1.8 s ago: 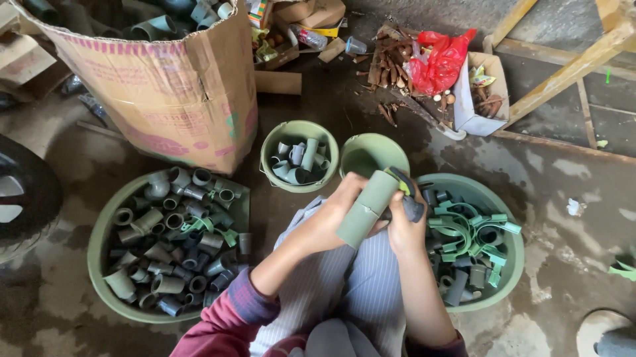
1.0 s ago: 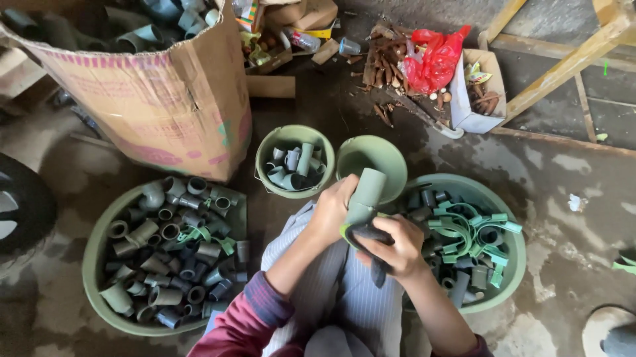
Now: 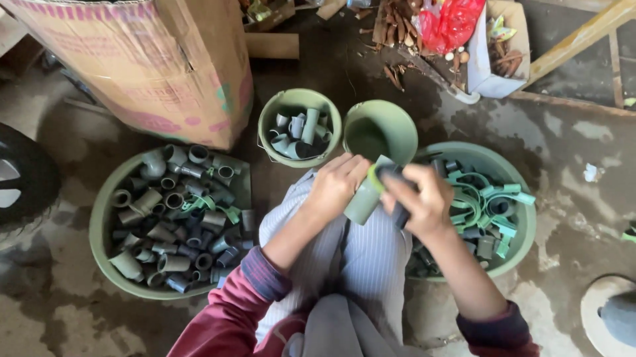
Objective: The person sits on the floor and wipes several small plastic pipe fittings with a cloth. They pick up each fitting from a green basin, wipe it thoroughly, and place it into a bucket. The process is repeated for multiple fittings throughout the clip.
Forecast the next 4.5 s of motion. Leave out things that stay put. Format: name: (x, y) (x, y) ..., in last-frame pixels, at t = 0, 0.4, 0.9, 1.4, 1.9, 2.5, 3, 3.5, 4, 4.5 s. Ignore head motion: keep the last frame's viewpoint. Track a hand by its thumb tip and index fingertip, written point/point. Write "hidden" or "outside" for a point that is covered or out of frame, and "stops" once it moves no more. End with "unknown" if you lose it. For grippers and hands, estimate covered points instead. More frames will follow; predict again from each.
gray-green plastic T pipe fitting: (369, 192) (371, 189) (373, 194) (372, 194) (360, 193) (361, 194) (352, 177) (366, 184) (367, 182) (394, 178)
dark gray and lime green cloth: (391, 184) (380, 206) (395, 196) (401, 186) (394, 187) (382, 204) (366, 215) (370, 237) (369, 233) (430, 207)
left hand: (372, 168)/(361, 180) (367, 168)/(361, 178) (373, 171)/(365, 181) (372, 171)/(363, 181) (364, 172)/(358, 182) (364, 174)/(359, 182) (368, 181)/(352, 180) (367, 185)/(359, 181) (348, 176)/(351, 175) (334, 177)/(364, 156)
right hand: (382, 190)/(384, 180) (372, 211)/(368, 200) (384, 199)/(386, 190) (389, 188)/(397, 178) (382, 194)/(388, 180) (370, 208)/(373, 197) (351, 221)/(361, 213) (356, 241)/(362, 230) (351, 241)/(359, 221) (434, 200)/(441, 195)

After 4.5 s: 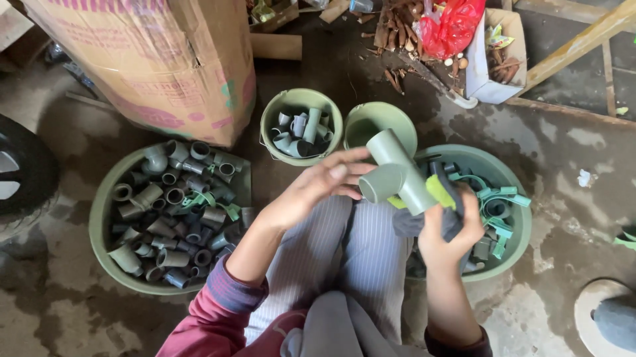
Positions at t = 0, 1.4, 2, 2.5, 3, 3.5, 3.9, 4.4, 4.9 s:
gray-green plastic T pipe fitting: (397, 175) (372, 193) (374, 187) (365, 181) (360, 190) (355, 187) stops
dark gray and lime green cloth: (432, 203) (397, 190) (406, 183) (397, 177) (391, 189) (373, 212) (401, 183) (375, 193) (369, 207)
left hand: (343, 169)/(370, 152) (359, 182)/(354, 192) (360, 171)/(364, 185) (355, 159)/(370, 190) (328, 166)/(375, 200) (333, 154)/(371, 188) (327, 154)/(370, 189) (334, 155)/(371, 193) (337, 159)/(369, 200)
right hand: (437, 197)/(444, 192) (398, 196)/(403, 186) (402, 186)/(399, 179) (397, 186)/(400, 176) (389, 192)/(389, 189) (367, 217)/(367, 211) (404, 188)/(394, 182) (373, 202)/(374, 196) (366, 210)/(360, 201)

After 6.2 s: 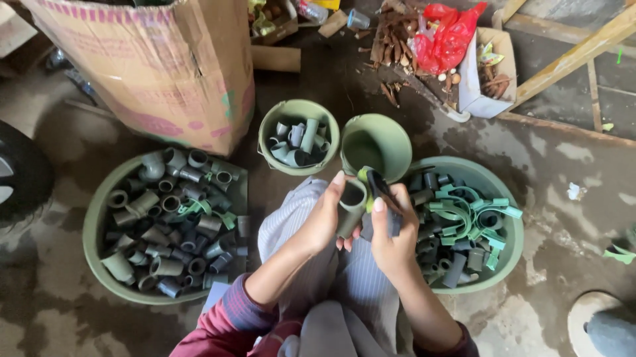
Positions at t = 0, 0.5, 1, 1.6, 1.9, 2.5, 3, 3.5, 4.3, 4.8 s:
gray-green plastic T pipe fitting: (353, 203) (369, 197) (357, 184) (347, 180) (354, 180) (354, 182) (334, 170) (347, 186) (344, 175) (345, 174)
dark gray and lime green cloth: (377, 196) (408, 224) (373, 225) (383, 199) (389, 200) (391, 205) (374, 217) (380, 184) (372, 200) (369, 202)
left hand: (339, 175)/(365, 182) (375, 218)/(374, 168) (343, 179)/(353, 190) (330, 173)/(343, 190) (336, 174)/(350, 190) (335, 174)/(349, 192) (313, 157)/(336, 172) (338, 163)/(361, 186) (335, 177)/(341, 150) (319, 183)/(344, 153)
right hand: (383, 202)/(375, 203) (411, 213)/(386, 207) (366, 227)/(362, 216) (379, 204)/(375, 192) (386, 205)/(383, 192) (386, 170)/(393, 177) (377, 187)/(379, 203) (381, 187)/(377, 183) (361, 202)/(359, 184) (362, 209)/(360, 203)

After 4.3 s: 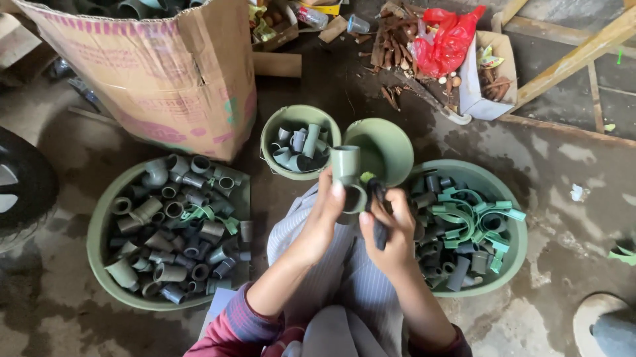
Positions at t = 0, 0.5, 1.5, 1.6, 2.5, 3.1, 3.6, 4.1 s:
gray-green plastic T pipe fitting: (348, 182) (349, 182) (350, 210) (355, 213) (348, 209) (352, 215) (373, 197) (349, 189)
dark gray and lime green cloth: (377, 207) (374, 209) (370, 240) (391, 210) (376, 248) (368, 269) (406, 228) (415, 233)
left hand: (339, 185)/(344, 158) (324, 192)/(348, 161) (322, 177)/(335, 181) (334, 181)/(346, 189) (317, 179)/(332, 190) (320, 179)/(332, 199) (350, 193)/(355, 193) (338, 179)/(356, 187)
right hand: (366, 210)/(363, 192) (367, 216)/(364, 210) (359, 246)/(359, 239) (387, 217)/(381, 210) (377, 259)/(382, 246) (369, 281)/(361, 255) (411, 210)/(411, 209) (402, 227)/(440, 211)

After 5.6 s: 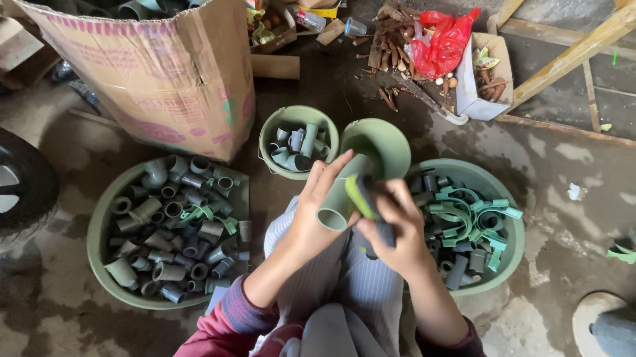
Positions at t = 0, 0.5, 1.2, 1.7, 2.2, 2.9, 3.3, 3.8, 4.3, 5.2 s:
gray-green plastic T pipe fitting: (344, 193) (354, 190) (365, 174) (357, 179) (364, 194) (367, 188) (361, 173) (365, 125) (367, 68) (369, 64)
dark gray and lime green cloth: (370, 208) (377, 209) (387, 214) (380, 231) (392, 233) (404, 200) (395, 195) (390, 152) (399, 85) (396, 76)
left hand: (361, 207)/(347, 153) (364, 208)/(363, 154) (355, 185)/(334, 139) (363, 200)/(334, 155) (365, 198)/(344, 186) (376, 208)/(338, 169) (363, 189)/(340, 153) (360, 135)/(341, 104) (366, 64)/(352, 51) (368, 70)/(355, 53)
right hand: (357, 216)/(363, 197) (375, 189)/(367, 176) (381, 198)/(402, 179) (368, 200)/(383, 188) (379, 199)/(389, 197) (385, 201)/(414, 172) (371, 192)/(403, 157) (372, 147)/(384, 135) (378, 84)/(393, 79) (372, 74)/(381, 58)

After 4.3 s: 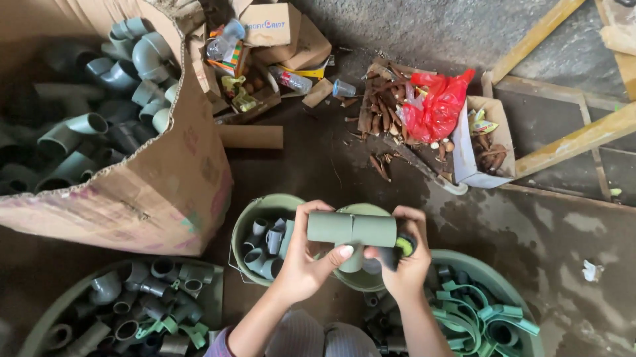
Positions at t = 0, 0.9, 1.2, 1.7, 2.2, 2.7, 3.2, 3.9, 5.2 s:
gray-green plastic T pipe fitting: (352, 232) (355, 208) (359, 225) (352, 350) outside outside outside outside outside
dark gray and lime green cloth: (394, 250) (389, 225) (395, 243) outside outside outside outside outside outside
left hand: (349, 246)/(332, 212) (354, 218)/(338, 191) (357, 238)/(341, 207) outside/(325, 328) outside outside outside outside outside
right hand: (366, 251)/(386, 233) (360, 221)/(371, 198) (364, 239)/(376, 220) outside/(386, 338) outside outside outside outside outside

